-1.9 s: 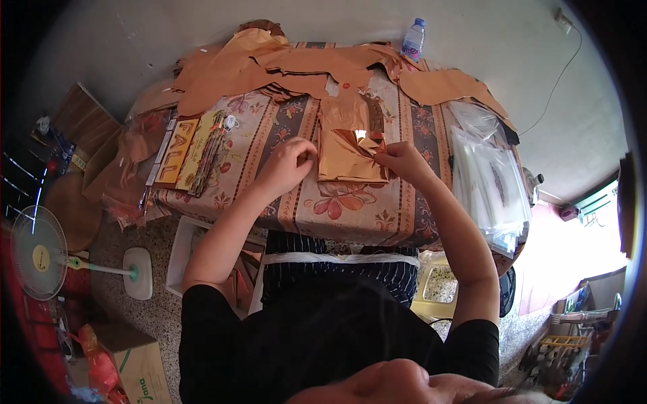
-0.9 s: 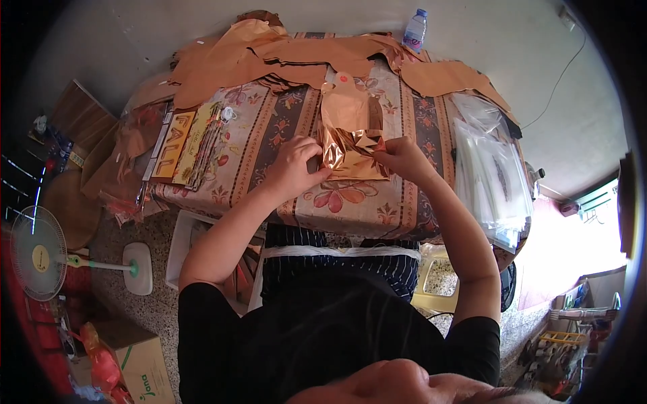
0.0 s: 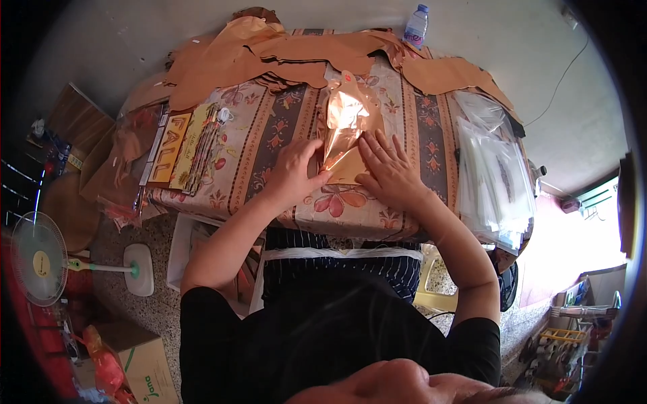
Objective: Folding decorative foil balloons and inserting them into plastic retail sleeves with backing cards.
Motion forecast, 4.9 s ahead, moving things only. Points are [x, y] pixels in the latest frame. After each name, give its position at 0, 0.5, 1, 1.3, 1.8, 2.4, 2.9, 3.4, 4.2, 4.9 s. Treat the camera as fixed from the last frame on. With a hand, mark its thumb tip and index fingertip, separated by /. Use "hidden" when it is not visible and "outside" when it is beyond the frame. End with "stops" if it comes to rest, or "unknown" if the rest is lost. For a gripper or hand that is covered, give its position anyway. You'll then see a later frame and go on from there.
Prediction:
left hand: [326, 172]/[320, 142] [327, 147]/[314, 116] [329, 135]/[323, 108] [312, 133]/[310, 124] [313, 149]/[320, 142] [327, 138]/[325, 113] [330, 174]/[338, 144] [340, 164]/[346, 138] stops

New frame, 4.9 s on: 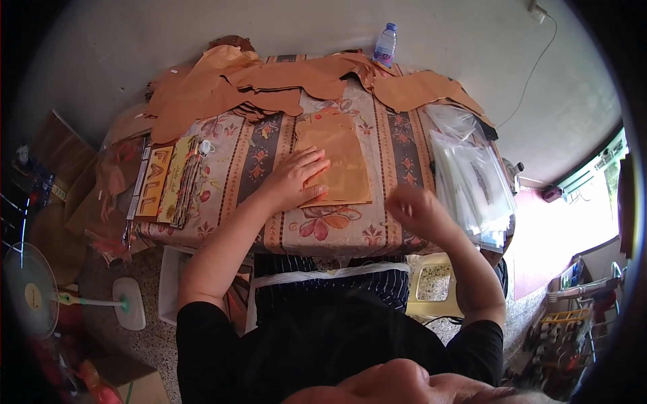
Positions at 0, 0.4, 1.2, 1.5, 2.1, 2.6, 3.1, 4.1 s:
gold foil balloon: [336, 160] [329, 159] [336, 159] [335, 158] [334, 179] [335, 196] [343, 205] [332, 209]
left hand: [324, 189]/[327, 161] [323, 186]/[326, 158] [324, 190]/[328, 157] [321, 180]/[320, 151] [305, 158]/[301, 161] [302, 169]/[302, 163] [316, 209]/[327, 187] [317, 216]/[325, 203]
right hand: [388, 217]/[389, 210] [352, 183]/[351, 151] [348, 140]/[354, 143] [349, 145]/[353, 146] [350, 160]/[351, 160] [356, 171]/[356, 163] [364, 189]/[364, 179] [343, 202]/[339, 171]

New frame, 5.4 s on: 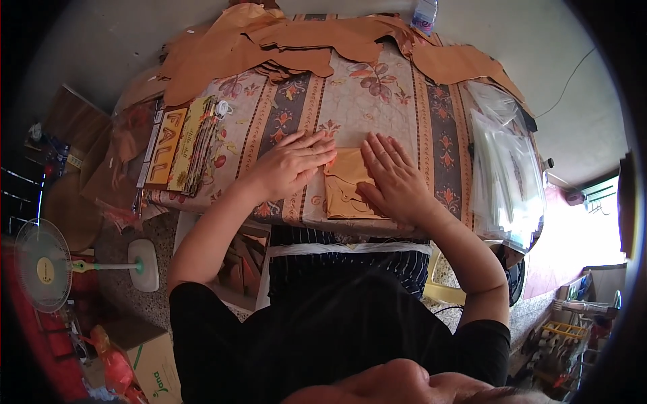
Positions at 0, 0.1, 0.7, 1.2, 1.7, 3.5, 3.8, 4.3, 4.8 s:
gold foil balloon: [352, 183] [351, 182] [368, 184] [366, 184] [370, 185] [355, 215] [347, 133] [366, 113] [372, 113]
left hand: [314, 168]/[332, 152] [315, 165]/[331, 148] [348, 191]/[355, 150] [349, 191]/[352, 148] [349, 191]/[355, 149] [333, 213]/[344, 198] [326, 157]/[327, 154] [347, 133]/[353, 127] [299, 136]/[296, 118]
right hand: [361, 185]/[369, 142] [361, 185]/[369, 142] [394, 149]/[393, 125] [399, 150]/[396, 147] [408, 150]/[407, 146] [366, 214]/[360, 169] [411, 146]/[391, 129] [383, 129]/[375, 132] [392, 130]/[384, 134]

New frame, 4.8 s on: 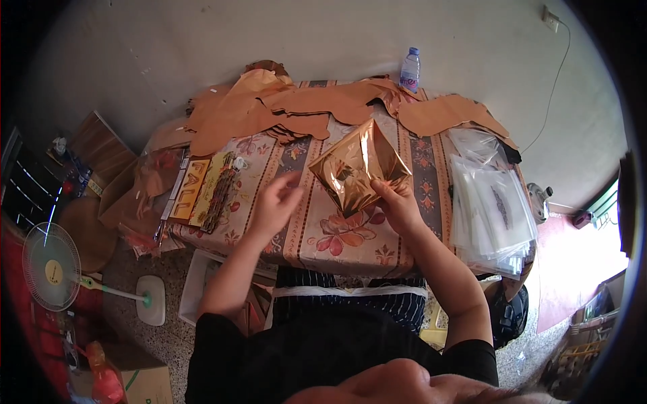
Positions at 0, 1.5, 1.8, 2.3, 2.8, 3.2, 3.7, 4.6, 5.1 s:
gold foil balloon: [360, 168] [359, 170] [374, 169] [378, 166] [375, 167] [375, 165] [377, 167] [361, 211] [369, 217]
printed FALL backing card: [194, 189] [205, 183] [250, 160] [327, 215] [327, 215] [327, 215] [327, 215] [347, 226] [350, 224]
small white ribbon roll: [240, 163] [240, 163] [241, 159] [243, 154] [245, 149] [267, 178] [274, 175] hidden hidden
left hand: [301, 188]/[299, 173] [202, 175]/[197, 173] [214, 157]/[218, 158] [276, 174]/[268, 174] [253, 152]/[251, 152] [256, 168]/[258, 167] [275, 182]/[273, 180] [323, 242]/[324, 225] [326, 242]/[324, 224]
right hand: [377, 181]/[371, 185] [378, 185]/[374, 187] [391, 178]/[381, 177] [396, 177]/[386, 171] [394, 178]/[385, 172] [394, 178]/[383, 170] [395, 179]/[385, 169] [381, 203]/[379, 202] [383, 211]/[389, 213]

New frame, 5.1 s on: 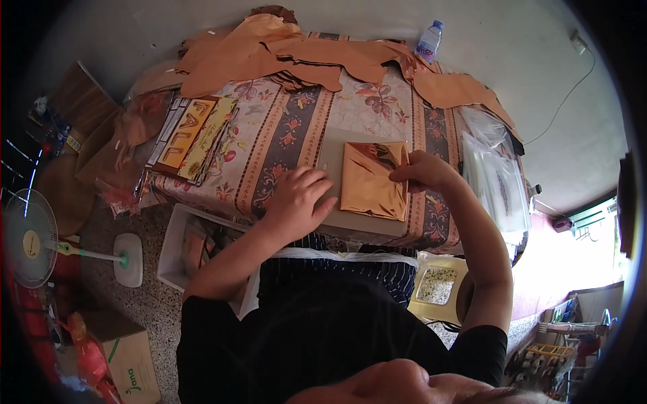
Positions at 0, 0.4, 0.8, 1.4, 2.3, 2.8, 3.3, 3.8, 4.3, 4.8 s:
gold foil balloon: [375, 180] [375, 182] [373, 181] [372, 183] [367, 184] [365, 184] [367, 186] [369, 187] [386, 184] [397, 183]
printed FALL backing card: [359, 185] [359, 185] [361, 184] [361, 184] [361, 184] [361, 184] [361, 184] [361, 184] [380, 185] [404, 183]
left hand: [330, 202]/[330, 182] [330, 230]/[327, 201] [342, 208]/[340, 184] [357, 208]/[363, 171] [336, 208]/[335, 149] [339, 216]/[346, 150] [332, 201]/[334, 137] unknown
right hand: [391, 175]/[396, 178] [392, 179]/[399, 183] [391, 180]/[396, 184] [403, 163]/[407, 150] unknown

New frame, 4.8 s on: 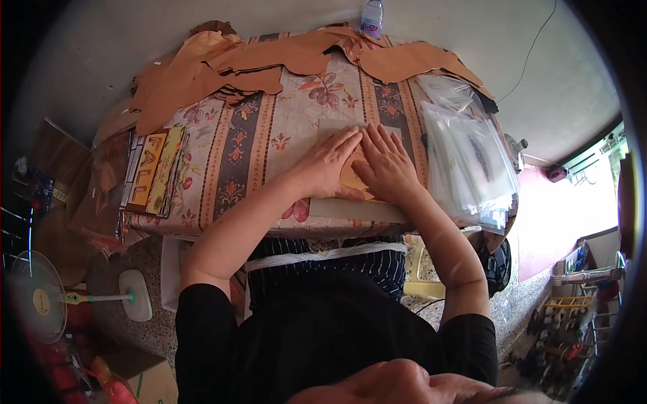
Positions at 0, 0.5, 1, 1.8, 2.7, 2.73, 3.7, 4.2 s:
gold foil balloon: [359, 172] [363, 178] [359, 156] [358, 150] [367, 167] stops
printed FALL backing card: [356, 174] [345, 181] [338, 163] [338, 163] [338, 163] [338, 163] [338, 163] [338, 179]
clear plastic sleeve: hidden [464, 160] [470, 161] [474, 157] [233, 178] stops
left hand: [361, 199]/[359, 135] [368, 146]/[370, 137] [465, 181]/[467, 175] [464, 135]/[462, 138] [217, 177]/[225, 169] [230, 175]/[235, 165] [320, 169]/[318, 154] [334, 176]/[332, 162]

